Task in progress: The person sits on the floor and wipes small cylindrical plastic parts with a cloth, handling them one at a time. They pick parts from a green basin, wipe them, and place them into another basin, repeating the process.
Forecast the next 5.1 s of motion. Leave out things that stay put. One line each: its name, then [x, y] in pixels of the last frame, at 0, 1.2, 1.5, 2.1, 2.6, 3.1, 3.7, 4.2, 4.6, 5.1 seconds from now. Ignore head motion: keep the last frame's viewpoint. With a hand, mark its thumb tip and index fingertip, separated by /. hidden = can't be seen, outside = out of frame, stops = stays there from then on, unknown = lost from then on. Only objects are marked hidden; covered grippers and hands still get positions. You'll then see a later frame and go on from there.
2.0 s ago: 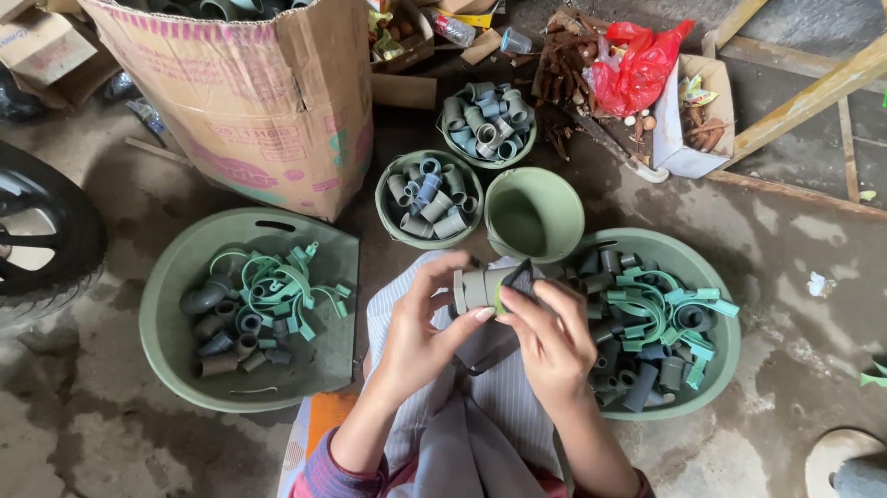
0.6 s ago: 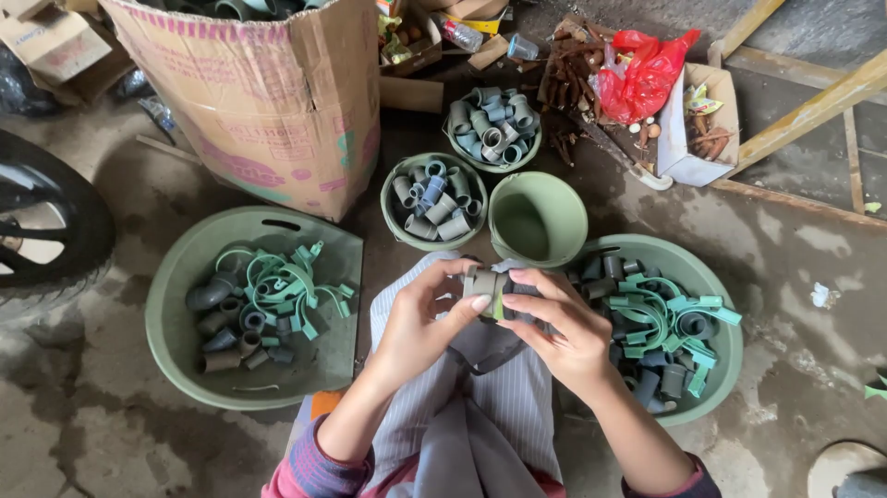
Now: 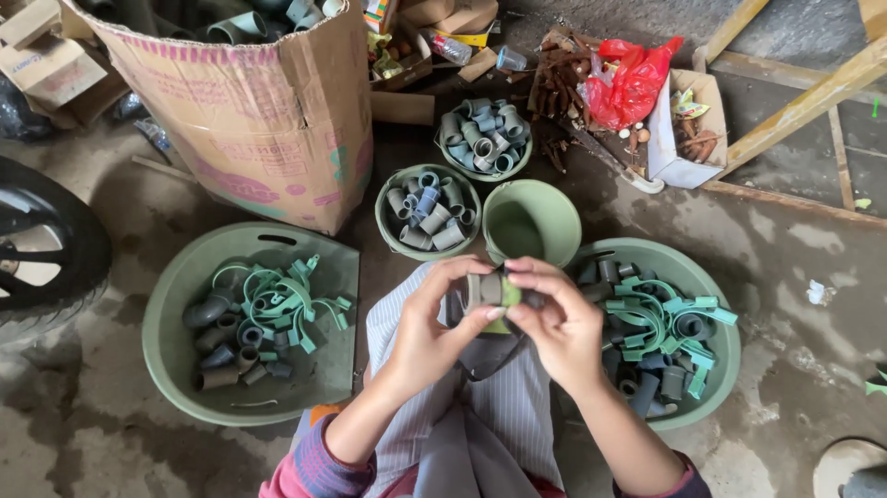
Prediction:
grey plastic pipe fitting: [486, 290] [450, 285] [467, 308] [462, 304] [480, 304] [460, 288] [485, 287] [484, 290] [477, 300] [479, 296]
left hand: [500, 306]/[489, 265] [430, 290]/[449, 244] [416, 270]/[468, 270] [437, 252]/[487, 285] [472, 264]/[483, 304] [451, 252]/[456, 258] [490, 308]/[477, 253] [488, 310]/[490, 284] [487, 318]/[473, 278] [480, 312]/[476, 294]
right hand: [508, 305]/[512, 279] [509, 315]/[498, 287] [520, 306]/[517, 281] [483, 322]/[478, 303] [487, 332]/[487, 283] [471, 337]/[465, 297] [513, 296]/[512, 254] [514, 293]/[508, 253] [507, 325]/[521, 268] [498, 313]/[516, 298]

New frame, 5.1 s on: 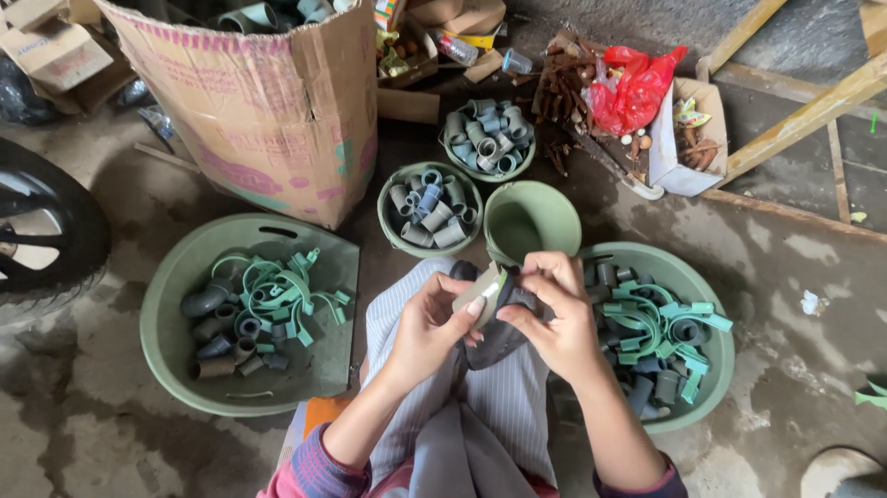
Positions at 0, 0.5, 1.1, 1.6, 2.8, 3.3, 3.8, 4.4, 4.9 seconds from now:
dark grey and green cloth: [496, 326] [492, 332] [475, 307] [479, 287] [492, 304] [480, 337] [506, 310] [502, 316] [495, 309]
grey plastic pipe fitting: [478, 295] [475, 302] [448, 315] [455, 294] [471, 306] [459, 298] [456, 303] [471, 297] [469, 309]
left hand: [479, 310]/[475, 293] [469, 315]/[467, 289] [439, 328]/[484, 267] [452, 294]/[475, 246] [445, 263]/[480, 248] [402, 264]/[437, 242] [403, 264]/[432, 255] [431, 281]/[474, 261] [452, 295]/[455, 247]
right hand: [497, 311]/[515, 296] [492, 317]/[506, 310] [486, 334]/[462, 326] [490, 322]/[466, 311] [501, 302]/[490, 267] [482, 330]/[476, 304] [462, 337]/[456, 312] [460, 345]/[450, 328] [495, 323]/[488, 293]

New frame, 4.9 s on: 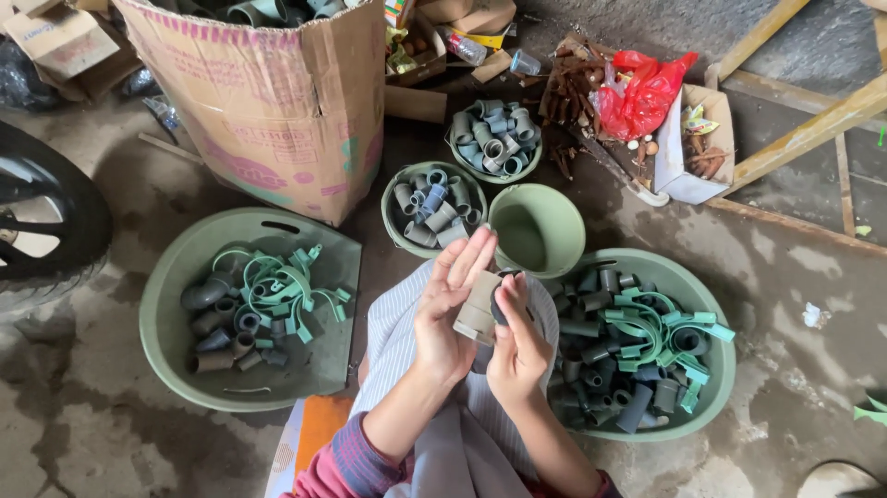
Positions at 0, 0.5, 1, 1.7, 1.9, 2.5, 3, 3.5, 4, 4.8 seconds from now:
dark grey and green cloth: [499, 307] [507, 294] [507, 300] [518, 318] [515, 323] [483, 339] [483, 339] [483, 339] [471, 308] [374, 321]
grey plastic pipe fitting: [478, 307] [475, 314] [473, 308] [471, 304] [473, 298] [452, 208] [438, 205] [429, 210] stops
left hand: [462, 292]/[466, 244] [421, 293]/[484, 244] [388, 286]/[455, 235] [416, 262]/[464, 294] [419, 256]/[462, 293] [442, 193]/[436, 178] [435, 208]/[430, 200] [429, 216]/[419, 205] [422, 228]/[411, 207] [306, 289]/[312, 289]
right hand: [505, 322]/[499, 292] [495, 318]/[479, 302] [482, 331]/[467, 312] [491, 324]/[486, 300] [477, 339]/[464, 323] [464, 220]/[471, 201] [449, 213]/[453, 211] [442, 227]/[444, 220] [424, 246]/[426, 249] [301, 281]/[312, 280]

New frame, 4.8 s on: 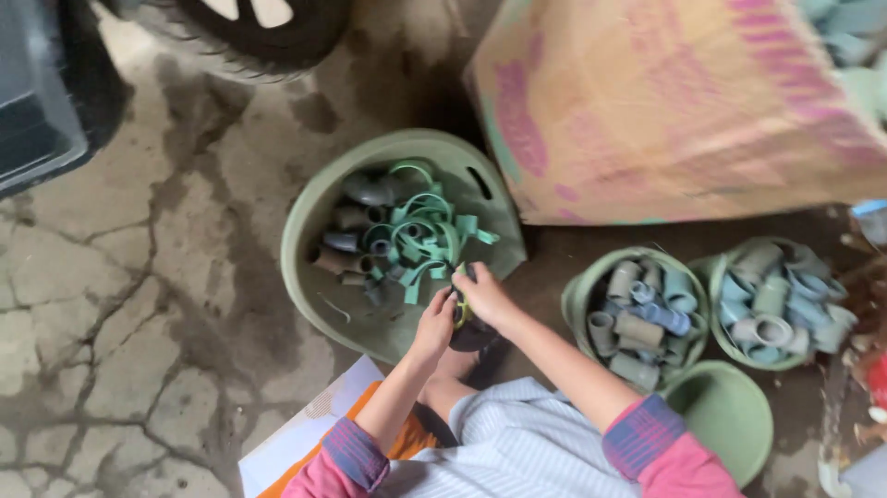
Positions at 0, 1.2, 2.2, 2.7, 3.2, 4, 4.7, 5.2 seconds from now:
dark grey and green cloth: [468, 326] hidden outside outside outside outside outside outside
grey plastic pipe fitting: [334, 260] [383, 258] outside outside outside outside outside outside
left hand: [456, 290]/[458, 285] [389, 280]/[394, 253] outside outside outside outside outside outside
right hand: [456, 270]/[462, 269] [402, 283]/[404, 281] outside outside outside outside outside outside

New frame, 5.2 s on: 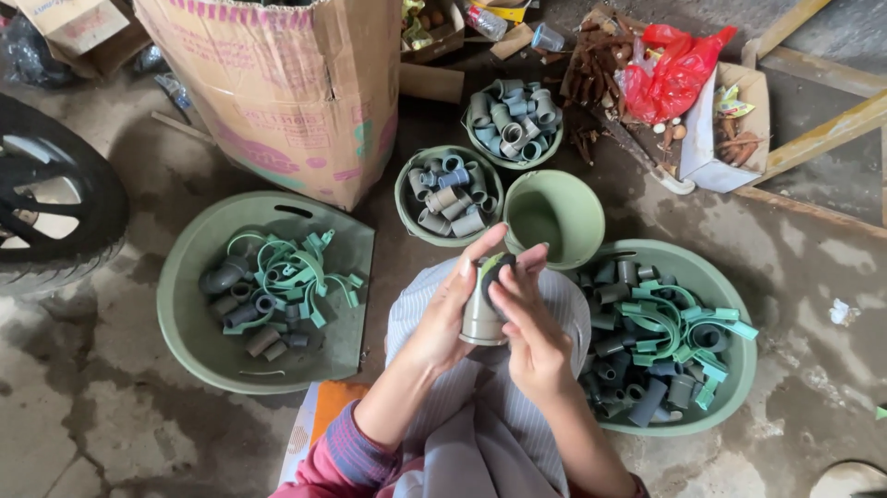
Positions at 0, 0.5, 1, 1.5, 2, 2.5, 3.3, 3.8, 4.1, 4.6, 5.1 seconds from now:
dark grey and green cloth: [498, 284] [508, 290] [502, 290] [499, 291] [499, 284] [487, 307] [488, 308] [471, 297] [471, 267] [474, 285] [488, 343]
grey plastic pipe fitting: [484, 310] [494, 295] [486, 291] [481, 279] [481, 291] [463, 279] [473, 284] [466, 275] [452, 275] [457, 293] [486, 319]
left hand: [468, 264]/[502, 227] [479, 261]/[507, 242] [468, 258]/[497, 253] [486, 283]/[480, 238] [457, 268]/[476, 252] [463, 263]/[453, 255] [447, 248]/[469, 246] [444, 252]/[471, 247] [432, 238]/[449, 238] [433, 252]/[443, 267] [473, 307]/[471, 286]
right hand: [509, 328]/[493, 292] [522, 328]/[510, 293] [520, 332]/[508, 295] [504, 322]/[505, 278] [510, 311]/[501, 286] [498, 322]/[482, 305] [499, 318]/[486, 306] [486, 320]/[472, 306] [481, 296]/[474, 275] [482, 313]/[469, 294] [510, 362]/[493, 354]

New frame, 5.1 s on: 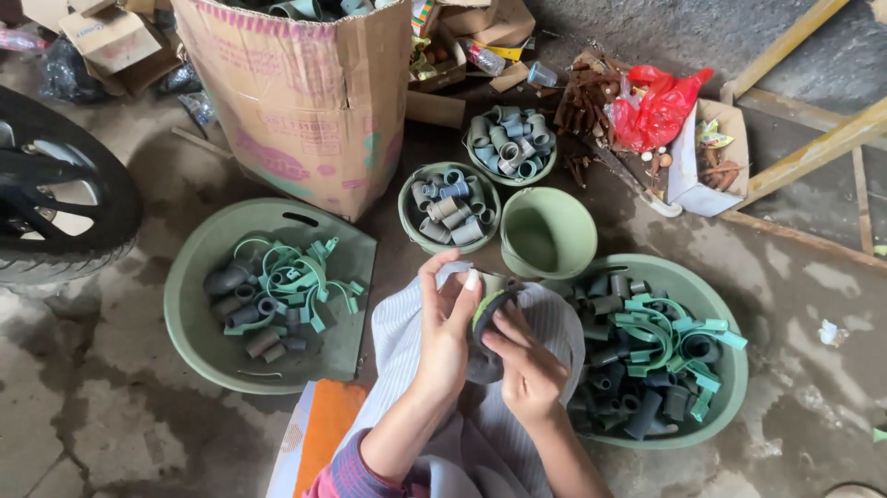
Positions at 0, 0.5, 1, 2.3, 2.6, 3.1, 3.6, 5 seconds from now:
dark grey and green cloth: [488, 321] [517, 300] [519, 291] [503, 294] [504, 293] [520, 295] [512, 289] [531, 289]
grey plastic pipe fitting: [486, 296] [501, 304] [506, 295] [499, 276] [488, 274] [489, 277] [498, 279] [511, 290]
left hand: [475, 283]/[473, 266] [479, 273]/[491, 275] [498, 273]/[501, 265] [476, 258]/[490, 241] [465, 251]/[488, 241] [459, 248]/[483, 239] [492, 264]/[493, 250] [502, 276]/[509, 265]
right hand: [509, 338]/[492, 330] [525, 331]/[519, 311] [523, 345]/[522, 297] [511, 343]/[504, 300] [517, 343]/[512, 299] [534, 325]/[532, 304] [523, 322]/[516, 292] [537, 318]/[533, 292]

